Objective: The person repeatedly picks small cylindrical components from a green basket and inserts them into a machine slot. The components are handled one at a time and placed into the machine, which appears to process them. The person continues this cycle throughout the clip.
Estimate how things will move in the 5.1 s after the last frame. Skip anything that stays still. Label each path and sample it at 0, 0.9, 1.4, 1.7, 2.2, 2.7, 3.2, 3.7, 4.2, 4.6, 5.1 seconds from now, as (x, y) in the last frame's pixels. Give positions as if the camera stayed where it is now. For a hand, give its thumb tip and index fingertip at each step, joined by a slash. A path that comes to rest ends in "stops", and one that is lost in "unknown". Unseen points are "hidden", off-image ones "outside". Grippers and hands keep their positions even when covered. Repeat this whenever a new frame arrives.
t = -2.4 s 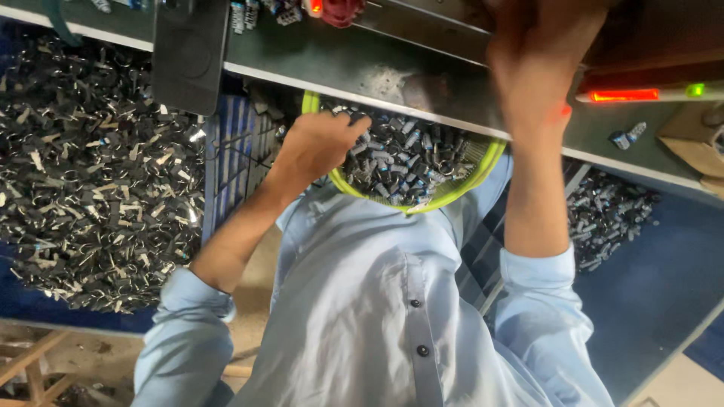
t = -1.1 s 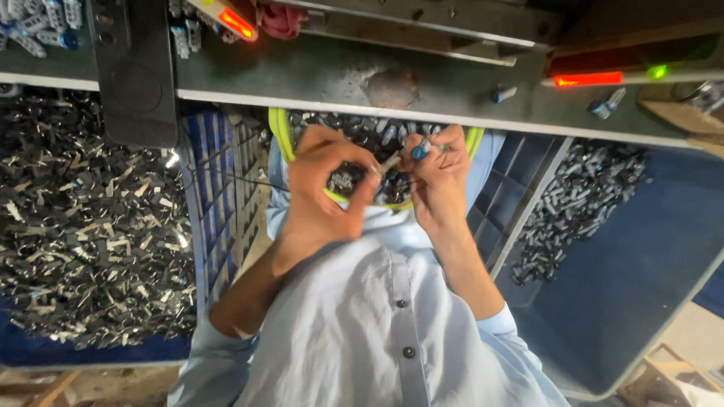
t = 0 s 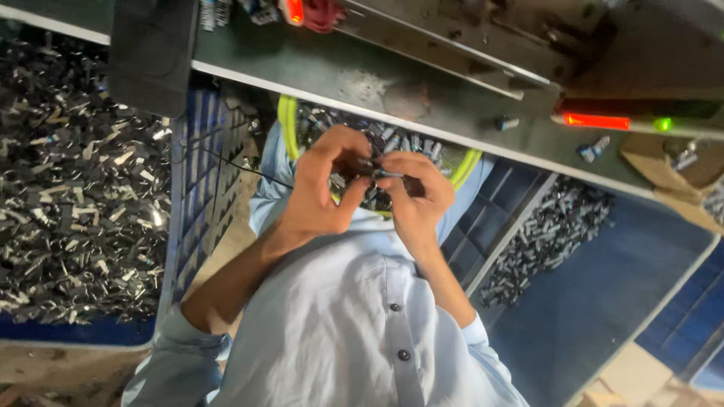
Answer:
small grey and blue cylindrical component: hidden hidden hidden hidden (385, 168) (413, 167) (458, 113) hidden hidden hidden hidden
small grey and blue cylindrical component: hidden hidden hidden hidden hidden hidden hidden hidden (377, 164) (402, 152) outside
left hand: (367, 177)/(365, 151) (371, 189)/(374, 177) (371, 164)/(379, 160) (356, 163)/(365, 158) (370, 174)/(370, 160) (396, 175)/(393, 170) (366, 158)/(368, 149) (338, 154)/(332, 135) (369, 172)/(362, 152) (283, 200)/(275, 183) (203, 172)/(242, 167)
right hand: (385, 171)/(389, 164) (511, 41)/(535, 40) unknown

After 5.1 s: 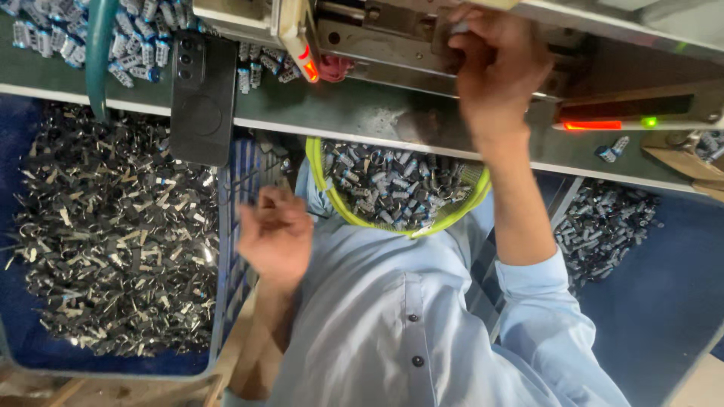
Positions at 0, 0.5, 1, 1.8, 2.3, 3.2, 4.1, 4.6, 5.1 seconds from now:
small grey and blue cylindrical component: hidden hidden hidden hidden hidden hidden (372, 206) (407, 195) (412, 191)
left hand: (244, 207)/(276, 200) (376, 176)/(369, 169) (390, 197)/(389, 187) (373, 191)/(381, 187) (364, 184)/(369, 201) (323, 207)/(322, 201) (376, 212)/(382, 199) (403, 200)/(395, 186) (350, 240)/(360, 226)
right hand: (472, 29)/(473, 20) (434, 184)/(424, 182) (411, 200)/(417, 181) (485, 87)/(492, 82) (422, 180)/(416, 161) (435, 173)/(456, 171) unknown

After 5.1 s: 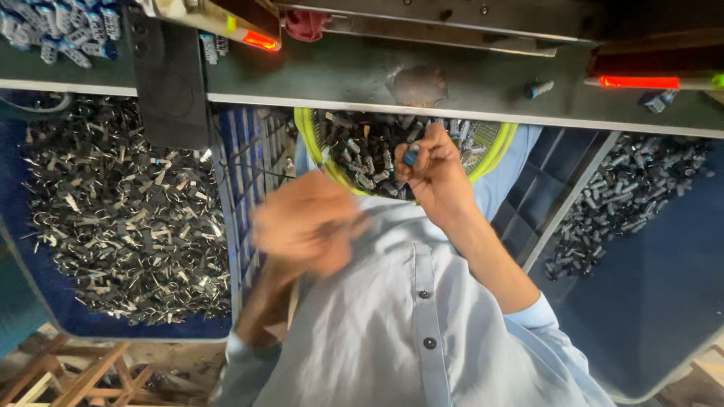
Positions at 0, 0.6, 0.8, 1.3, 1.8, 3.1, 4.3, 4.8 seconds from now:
small grey and blue cylindrical component: hidden hidden hidden (388, 162) (410, 150) hidden hidden hidden
left hand: (339, 218)/(346, 205) (320, 137)/(333, 111) (331, 132)/(336, 122) (380, 171)/(374, 152) (391, 163)/(404, 152) (361, 168)/(354, 143) (375, 157)/(371, 154) (377, 143)/(369, 140)
right hand: (407, 162)/(428, 144) outside outside (403, 153)/(411, 135) (411, 153)/(426, 146) (387, 166)/(393, 145) outside (471, 86)/(457, 46)

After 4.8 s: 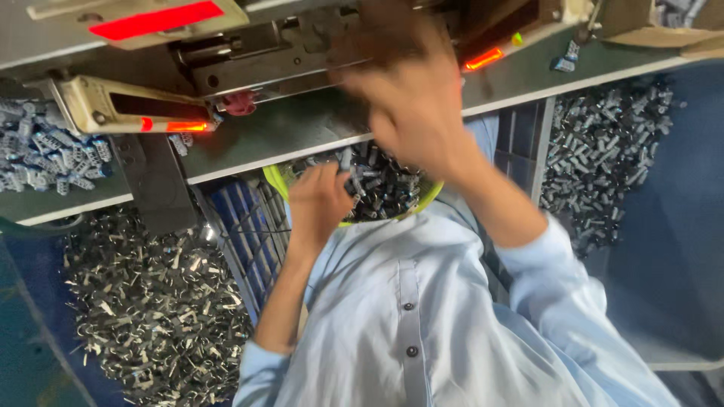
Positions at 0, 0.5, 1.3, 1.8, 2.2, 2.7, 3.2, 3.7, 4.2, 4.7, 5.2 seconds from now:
small grey and blue cylindrical component: hidden (371, 176) (384, 103) hidden hidden hidden hidden hidden hidden hidden hidden
small grey and blue cylindrical component: hidden hidden hidden hidden (352, 183) (395, 145) hidden hidden hidden hidden hidden
left hand: (347, 175)/(339, 175) (364, 189)/(356, 179) (341, 190)/(339, 178) (320, 187)/(317, 180) (349, 192)/(334, 178) (312, 226)/(299, 213) (361, 190)/(356, 187) (399, 180)/(403, 168) (381, 199)/(389, 188) (359, 192)/(367, 180) (314, 187)/(339, 192)
right hand: (379, 103)/(347, 78) (394, 171)/(382, 161) (385, 100)/(404, 75) (367, 61)/(341, 50) (383, 176)/(369, 165) (392, 145)/(414, 128) unknown

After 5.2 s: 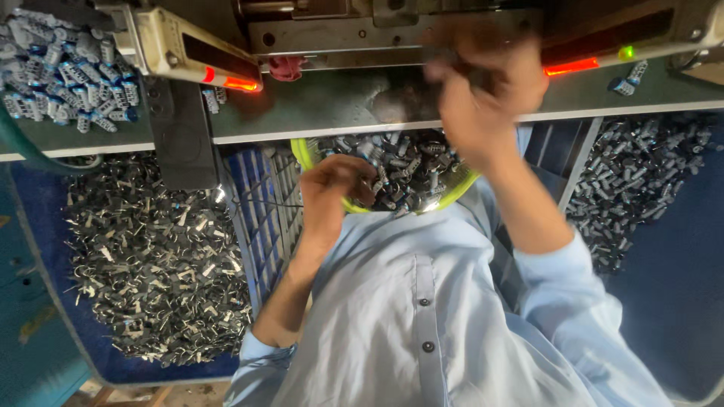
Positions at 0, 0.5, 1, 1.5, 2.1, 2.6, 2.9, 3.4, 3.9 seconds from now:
small grey and blue cylindrical component: hidden hidden hidden (398, 173) (428, 134) hidden hidden hidden hidden
small grey and blue cylindrical component: hidden hidden hidden hidden hidden hidden hidden (379, 165) (398, 158)
left hand: (343, 167)/(366, 177) (365, 197)/(359, 200) (380, 197)/(364, 177) (370, 175)/(376, 169) (352, 170)/(345, 161) (347, 170)/(339, 163) (351, 171)/(343, 166) (361, 177)/(351, 169) (378, 180)/(373, 167)

